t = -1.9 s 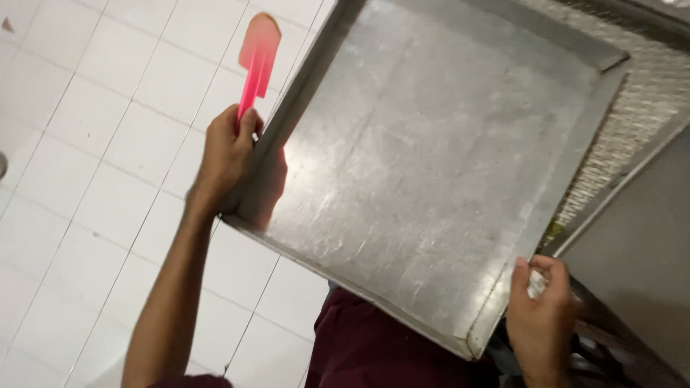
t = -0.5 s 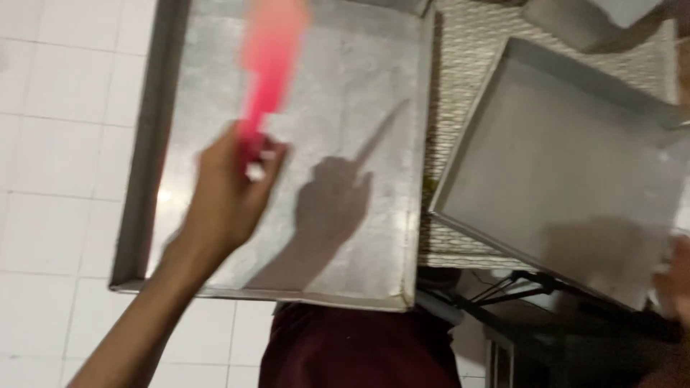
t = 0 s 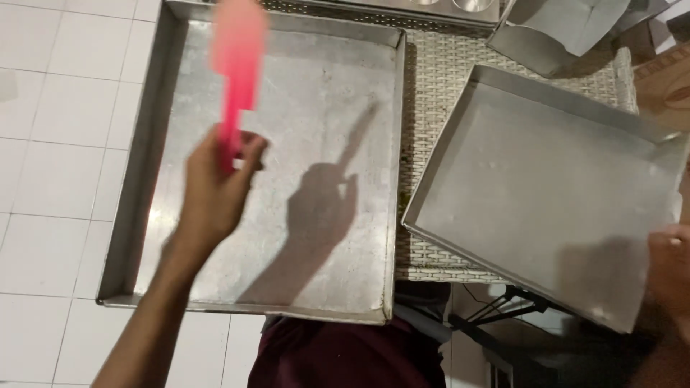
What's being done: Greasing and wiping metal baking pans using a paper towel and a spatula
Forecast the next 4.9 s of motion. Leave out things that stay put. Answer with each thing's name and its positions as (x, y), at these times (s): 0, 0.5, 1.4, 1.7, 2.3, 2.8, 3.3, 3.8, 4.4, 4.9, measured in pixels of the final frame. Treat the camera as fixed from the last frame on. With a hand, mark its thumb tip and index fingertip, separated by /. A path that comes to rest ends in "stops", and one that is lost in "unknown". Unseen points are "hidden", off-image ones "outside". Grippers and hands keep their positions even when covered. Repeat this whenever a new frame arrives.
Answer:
large metal baking pan: (264, 164) (264, 164) (264, 164) (264, 164) (264, 164) (264, 164) (276, 156) (267, 155) stops
small square metal baking pan: (538, 160) (528, 128) (302, 155) (297, 150) (285, 159) (285, 159) (285, 159) (285, 159) (285, 159) (276, 154)
pink spatula: (236, 81) outside (201, 111) (274, 93) (637, 171) (663, 234) (581, 208) (514, 188) (506, 185) (520, 185)
left hand: (261, 143)/(255, 139) (18, 204)/(31, 205) (121, 239)/(127, 226) (259, 164)/(279, 173) (559, 219)/(537, 213) (526, 359)/(537, 332) (329, 345)/(332, 341) (341, 367)/(329, 327) (198, 286)/(212, 260) (182, 145)/(171, 136)

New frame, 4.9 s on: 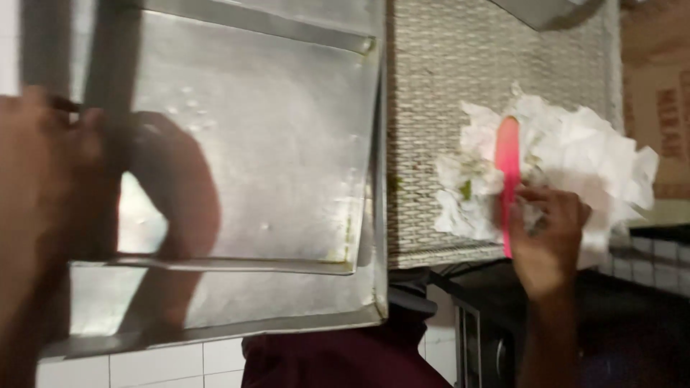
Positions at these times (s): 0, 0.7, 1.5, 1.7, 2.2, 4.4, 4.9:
pink spatula: (509, 181) (520, 250) stops
white paper towel sheet: hidden hidden outside outside (528, 177) (561, 159) (435, 227)
stack of white paper towels: (598, 167) (598, 167) outside outside (555, 221) (615, 206) (615, 206)
left hand: (99, 129)/(82, 119) (203, 144)/(184, 132) (419, 168)/(425, 149) (651, 227)/outside (461, 201)/(463, 177) unknown
right hand: (516, 210)/(525, 193) (569, 213)/(587, 193) outside outside (503, 180)/(546, 180) (564, 191)/(568, 180) (449, 249)/(434, 247)

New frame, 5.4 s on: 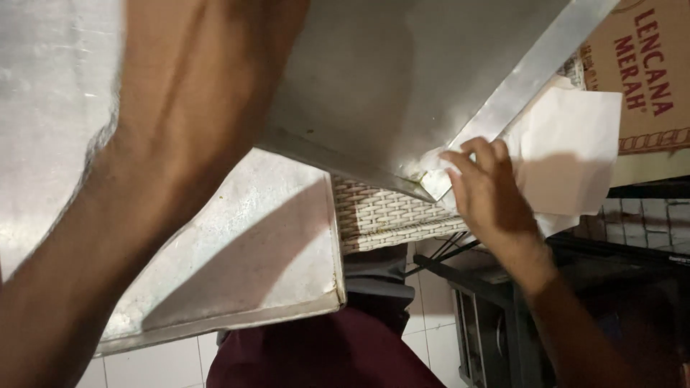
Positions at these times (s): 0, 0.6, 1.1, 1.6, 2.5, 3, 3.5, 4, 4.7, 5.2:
small square metal baking pan: (404, 54) (384, 56) (380, 60) (371, 59) (367, 66) (356, 64) (356, 63) (350, 66) (352, 71) (348, 73)
white paper towel sheet: (437, 164) (453, 130) (418, 173) (446, 127) (451, 134) (453, 124) (444, 126) (436, 131) (418, 183) (424, 179)
left hand: outside (242, 6)/outside (231, 1)/outside outside outside outside (212, 15)/outside (202, 8)/outside (184, 22)/(195, 20) (172, 41)/(172, 52)
right hand: (446, 179)/(437, 169) (445, 154)/(452, 135) (429, 181)/(420, 185) (450, 152)/(445, 148) (455, 169)/(449, 153) (460, 156)/(453, 147) (463, 154)/(451, 151) (434, 133)/(439, 135) (430, 181)/(426, 167) (431, 184)/(414, 190)

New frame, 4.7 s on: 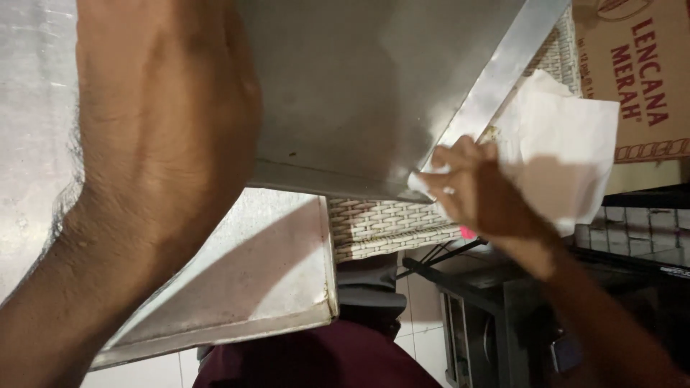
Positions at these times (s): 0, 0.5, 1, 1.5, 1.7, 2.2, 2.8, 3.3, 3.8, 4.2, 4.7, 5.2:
small square metal baking pan: (361, 65) (361, 66) (370, 53) (365, 39) (356, 51) (348, 55) (417, 16) (591, 2) outside outside outside outside
white paper towel sheet: (423, 183) (430, 180) (376, 181) (285, 185) (429, 178) (369, 182) (505, 127) (468, 125) (449, 124) (579, 70) (448, 140) (509, 125)
left hand: (191, 1)/outside (176, 21)/(176, 33) (169, 43)/(160, 50) (150, 73)/(153, 104) (157, 76)/(156, 44) (150, 68)/(144, 86) outside/(233, 48) (386, 5)/(373, 38) (444, 2)/outside outside outside outside
right hand: (435, 182)/(432, 168) (437, 185)/(419, 190) (404, 195)/(384, 183) (311, 205)/(303, 211) (457, 193)/(419, 178) (385, 189)/(369, 187) (530, 145)/(518, 135) (490, 143)/(487, 138) (454, 142)/(441, 126) (570, 97)/(565, 88) (501, 134)/(498, 130) (524, 114)/(531, 108)

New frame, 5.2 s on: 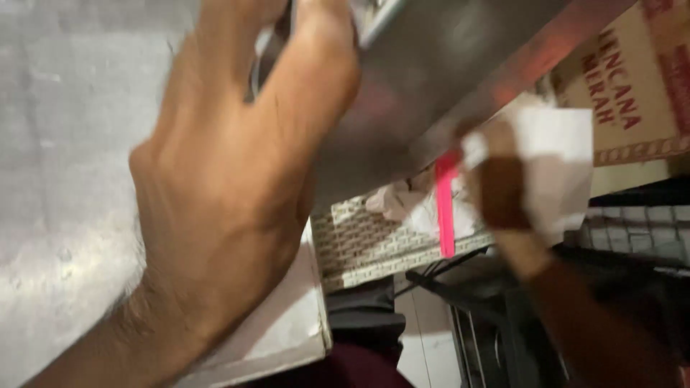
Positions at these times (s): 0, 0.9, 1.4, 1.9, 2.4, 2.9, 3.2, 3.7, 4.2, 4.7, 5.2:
small square metal baking pan: (442, 65) (433, 64) (457, 69) (429, 67) (410, 67) (388, 75) (387, 72) (337, 68) (338, 77) (400, 55) (410, 57)
white paper towel sheet: (458, 145) (442, 134) (411, 150) (414, 146) (400, 149) (363, 165) (395, 160) (348, 166) (337, 187) (411, 153) (409, 147)
left hand: (315, 53)/(325, 2) (308, 51)/(324, 11) (341, 51)/(351, 14) (313, 69)/(325, 34) (277, 113)/(274, 74) (262, 142)/(202, 101) (246, 163)/(211, 122) (192, 164)/(152, 123) (204, 178)/(157, 143) (265, 130)/(232, 91) (294, 113)/(263, 70)
right hand: (471, 134)/(475, 128) (473, 137)/(477, 130) (421, 167)/(398, 140) (411, 147)/(405, 127) (408, 164)/(402, 153) (388, 189)/(365, 171) (403, 192)/(398, 175) (368, 204)/(368, 210) (354, 221)/(336, 208) (424, 182)/(420, 178) (429, 169)/(426, 157)

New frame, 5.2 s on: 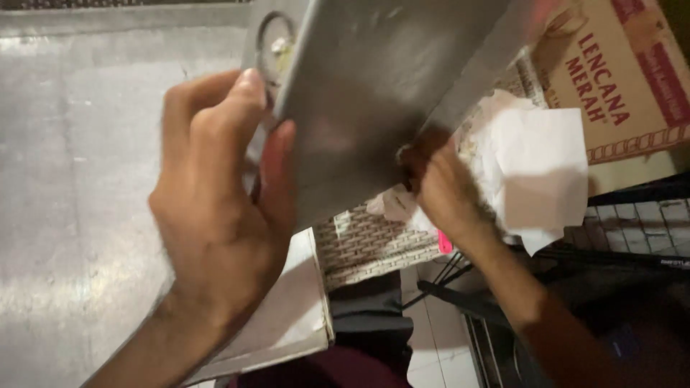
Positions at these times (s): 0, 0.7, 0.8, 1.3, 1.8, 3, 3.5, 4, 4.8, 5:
small square metal baking pan: (383, 75) (398, 77) (401, 74) (398, 79) (384, 79) (339, 66) (339, 65) (282, 84) (240, 98) (238, 102)
white paper towel sheet: (406, 158) (404, 162) (400, 160) (336, 180) (430, 235) (441, 144) (384, 161) (383, 159) (376, 162) (375, 162)
left hand: (288, 127)/(261, 93) (312, 126)/(288, 87) (309, 131)/(288, 91) (304, 132)/(277, 93) (282, 141)/(259, 101) (140, 67)/(110, 50) (184, 92)/(152, 69) (133, 74)/(110, 69) (106, 121)/(86, 117) (110, 133)/(92, 126)
right hand: (427, 179)/(423, 168) (423, 173)/(401, 162) (413, 173)/(396, 159) (364, 201)/(335, 180) (424, 194)/(419, 193) (459, 148)/(457, 133) (398, 177)/(383, 164) (406, 168)/(387, 151) (388, 172)/(383, 164) (387, 174)/(380, 165)

